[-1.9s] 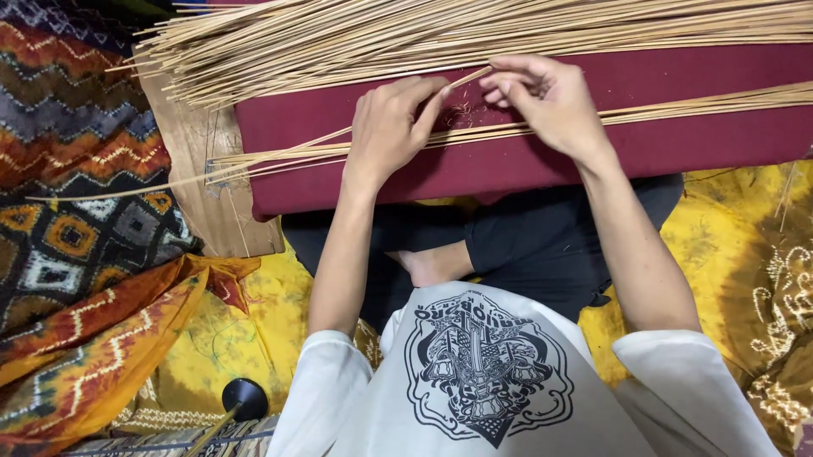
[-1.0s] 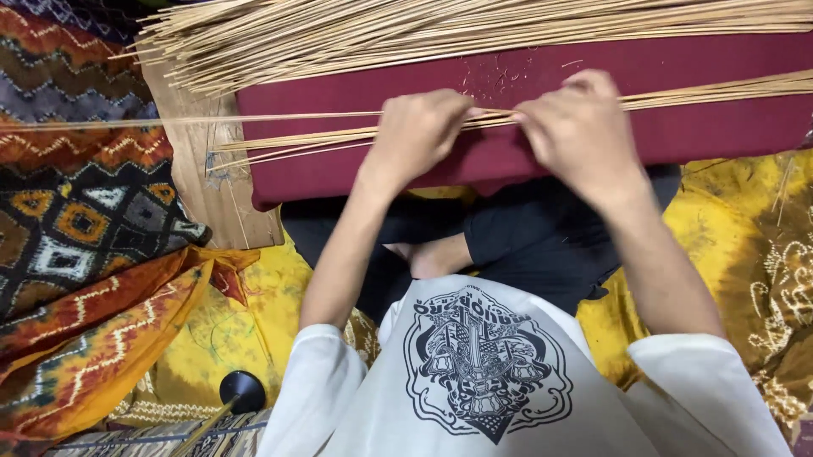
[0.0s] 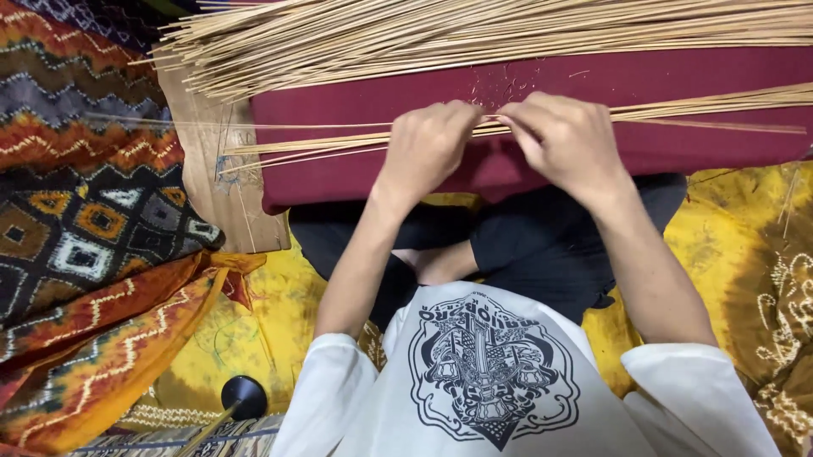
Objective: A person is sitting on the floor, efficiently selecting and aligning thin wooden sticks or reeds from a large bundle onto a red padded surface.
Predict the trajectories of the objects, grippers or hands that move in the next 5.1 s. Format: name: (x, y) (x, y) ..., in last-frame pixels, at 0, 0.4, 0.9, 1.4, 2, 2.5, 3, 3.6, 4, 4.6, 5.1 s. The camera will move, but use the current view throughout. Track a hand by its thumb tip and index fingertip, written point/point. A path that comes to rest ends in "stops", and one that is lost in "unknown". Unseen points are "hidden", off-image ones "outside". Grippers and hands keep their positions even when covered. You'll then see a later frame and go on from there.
long thin tan reed: (445, 121) (490, 105) (544, 109) (585, 110) (621, 112) (639, 103) (643, 94) (640, 85) (640, 81) (634, 82) (633, 84)
left hand: (464, 113)/(471, 114) (449, 109)/(458, 107) (456, 116)/(465, 111) (455, 118)/(464, 114) (454, 124)/(466, 119) (450, 123)/(463, 112) (454, 127)/(465, 110) (454, 115)/(462, 102) (453, 115)/(467, 99) (460, 109)/(468, 95) (452, 113)/(461, 98)
right hand: (514, 117)/(510, 112) (530, 109)/(529, 106) (510, 116)/(504, 112) (506, 118)/(501, 114) (505, 126)/(498, 120) (505, 117)/(498, 110) (499, 117)/(495, 114) (502, 110)/(496, 102) (496, 110)/(490, 106) stops

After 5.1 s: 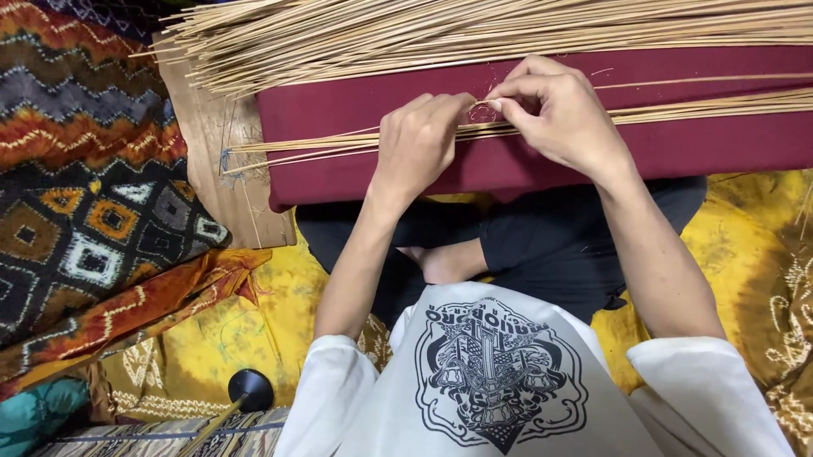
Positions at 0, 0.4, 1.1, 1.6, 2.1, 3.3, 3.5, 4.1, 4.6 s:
long thin tan reed: (642, 84) (642, 89) (634, 80) (625, 86) (629, 82) (631, 73) (631, 79) (605, 83) (600, 103)
left hand: (456, 111)/(466, 96) (457, 109)/(465, 95) (457, 113)/(468, 97) (471, 105)/(479, 94) (468, 105)/(471, 105) (474, 108)/(479, 105) (469, 110)/(474, 107) (450, 109)/(465, 105) (457, 112)/(476, 105)
right hand: (498, 105)/(491, 100) (493, 103)/(487, 100) (491, 104)/(487, 104) (488, 109)/(482, 100) (500, 108)/(488, 104) (503, 108)/(500, 100) (508, 106)/(498, 101) (513, 104)/(506, 100) (520, 112)/(514, 111)

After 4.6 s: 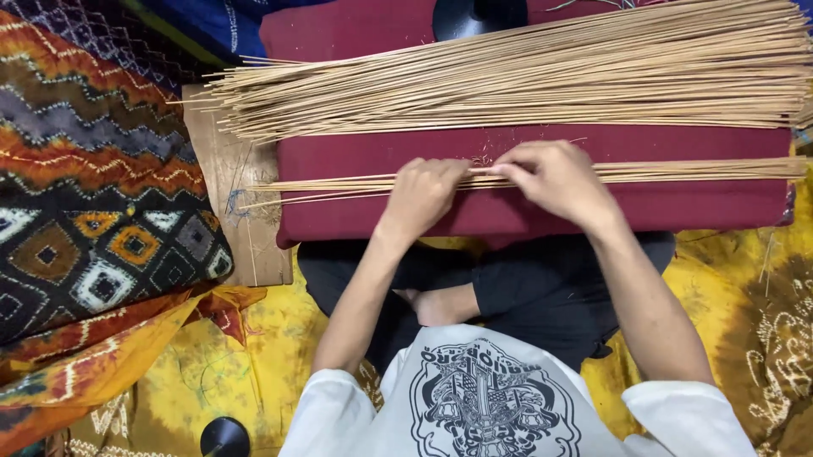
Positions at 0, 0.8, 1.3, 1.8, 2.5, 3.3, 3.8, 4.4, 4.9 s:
long thin tan reed: (572, 166) (568, 154) (585, 171) (590, 172) (582, 172) (530, 154) (506, 142) (489, 146) (413, 162)
left hand: (451, 168)/(467, 162) (435, 164)/(451, 162) (435, 170)/(454, 169) (438, 171)/(457, 171) (432, 160)/(434, 144) (416, 161)/(422, 146) (409, 152)/(416, 141) (401, 155)/(411, 143) (426, 158)/(437, 147)
right hand: (505, 170)/(500, 169) (501, 164)/(505, 170) (496, 170)/(489, 166) (498, 170)/(491, 168) (479, 168)/(469, 170) (468, 159)/(464, 155) (490, 150)/(489, 145) (495, 150)/(493, 144) (496, 161)/(490, 159)

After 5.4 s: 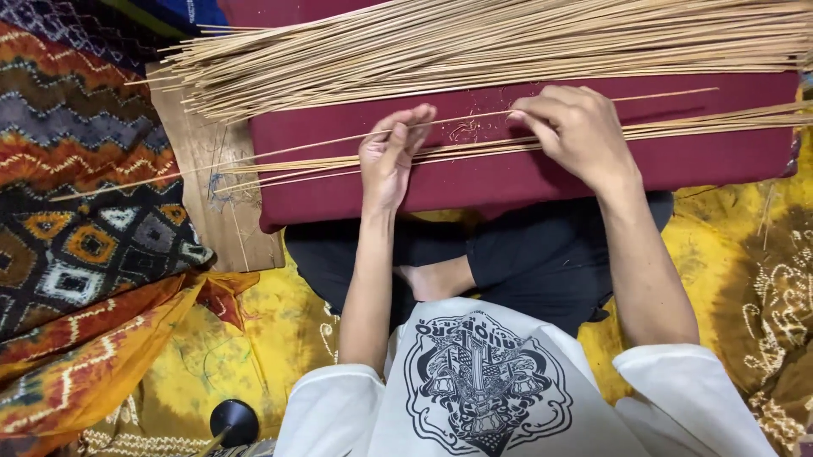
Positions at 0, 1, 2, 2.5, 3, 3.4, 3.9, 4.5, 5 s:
long thin tan reed: (381, 132) (361, 150) (306, 152) (296, 155) (299, 154) (299, 148) (301, 151) (297, 152) (299, 145)
left hand: (407, 126)/(419, 113) (443, 133)/(456, 124) (440, 131)/(450, 119) (441, 132)/(446, 121) stops
right hand: (517, 117)/(513, 113) (518, 126)/(512, 119) (511, 126)/(505, 122) (516, 127)/(508, 124) (500, 132)/(492, 127) (501, 133)/(493, 129) (502, 135)/(491, 128) (500, 132)/(491, 126) (492, 136)/(482, 134)

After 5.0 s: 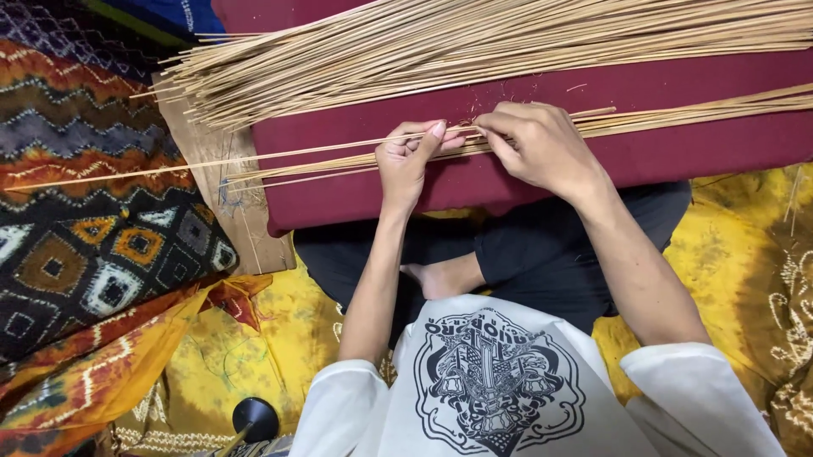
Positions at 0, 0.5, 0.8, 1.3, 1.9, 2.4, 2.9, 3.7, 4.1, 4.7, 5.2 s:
long thin tan reed: (299, 152) (298, 149) (297, 150) (297, 153) (301, 148) (311, 150) (300, 148) (339, 153) (335, 151) (331, 156) (320, 161)
left hand: (439, 131)/(441, 124) (439, 128)/(442, 117) (441, 129)/(443, 117) (440, 128)/(444, 116) (442, 127)/(445, 115) (458, 131)/(459, 118) (453, 139)/(455, 124) (463, 145)/(464, 134) (464, 144)/(457, 142) (455, 143)/(453, 140) (454, 145)/(458, 137)
right hand: (490, 134)/(480, 132) (492, 135)/(478, 126) (490, 136)/(476, 130) (492, 130)/(479, 127) (488, 130)/(480, 126) (491, 129)/(481, 124) (516, 129)/(511, 122) (520, 134)/(514, 130) (511, 133)/(507, 130) stops

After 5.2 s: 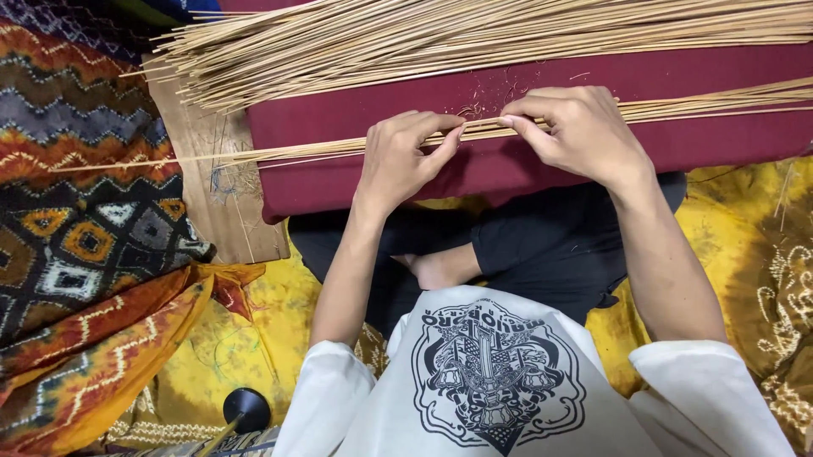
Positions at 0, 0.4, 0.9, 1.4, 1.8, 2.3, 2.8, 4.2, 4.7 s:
long thin tan reed: (315, 146) (318, 143) (315, 140) (319, 133) (319, 136) (322, 140) (323, 144) (419, 122) (443, 124)
left hand: (454, 131)/(458, 123) (456, 132)/(453, 128) (454, 128)/(455, 121) (453, 127)/(454, 121) (461, 131)/(462, 128) (465, 134)/(463, 131) (466, 133)/(459, 131) (465, 120)/(470, 107) (463, 132)/(469, 116)
right hand: (512, 119)/(506, 115) (506, 125)/(497, 128) (509, 122)/(503, 115) (506, 122)/(500, 116) (516, 125)/(502, 128) (516, 125)/(503, 128) (539, 119)/(528, 122) (548, 112)/(534, 93) (525, 121)/(521, 117)

